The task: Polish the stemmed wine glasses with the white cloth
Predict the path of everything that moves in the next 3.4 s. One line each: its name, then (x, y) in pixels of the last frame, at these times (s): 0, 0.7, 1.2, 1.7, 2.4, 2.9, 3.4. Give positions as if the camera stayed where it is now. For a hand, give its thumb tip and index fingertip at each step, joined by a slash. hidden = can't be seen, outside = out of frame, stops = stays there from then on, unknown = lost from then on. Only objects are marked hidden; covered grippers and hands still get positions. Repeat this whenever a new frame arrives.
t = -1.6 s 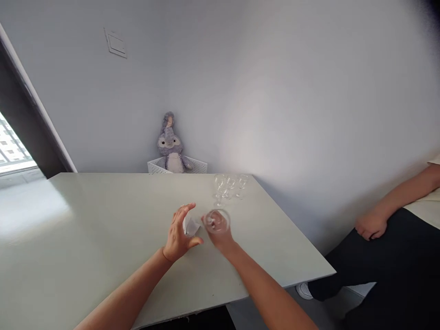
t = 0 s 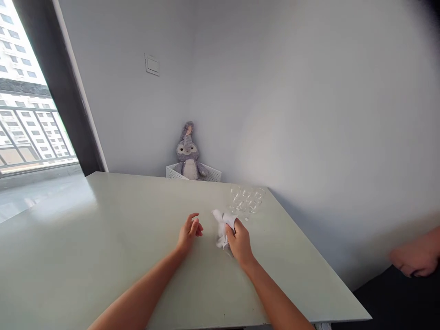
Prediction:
white cloth: (225, 228) (222, 252) (212, 220) (180, 189) (169, 220) (218, 267) (217, 270)
left hand: (198, 219)/(201, 215) (213, 241)/(217, 240) (206, 227)/(212, 221) (195, 228)/(200, 219) (190, 219)/(190, 211) (214, 245)/(211, 239) (211, 238)/(206, 240)
right hand: (224, 226)/(222, 227) (232, 260)/(227, 250) (210, 236)/(206, 224) (172, 195)/(175, 190) (173, 237)/(167, 232) (236, 255)/(228, 247) (247, 265)/(248, 262)

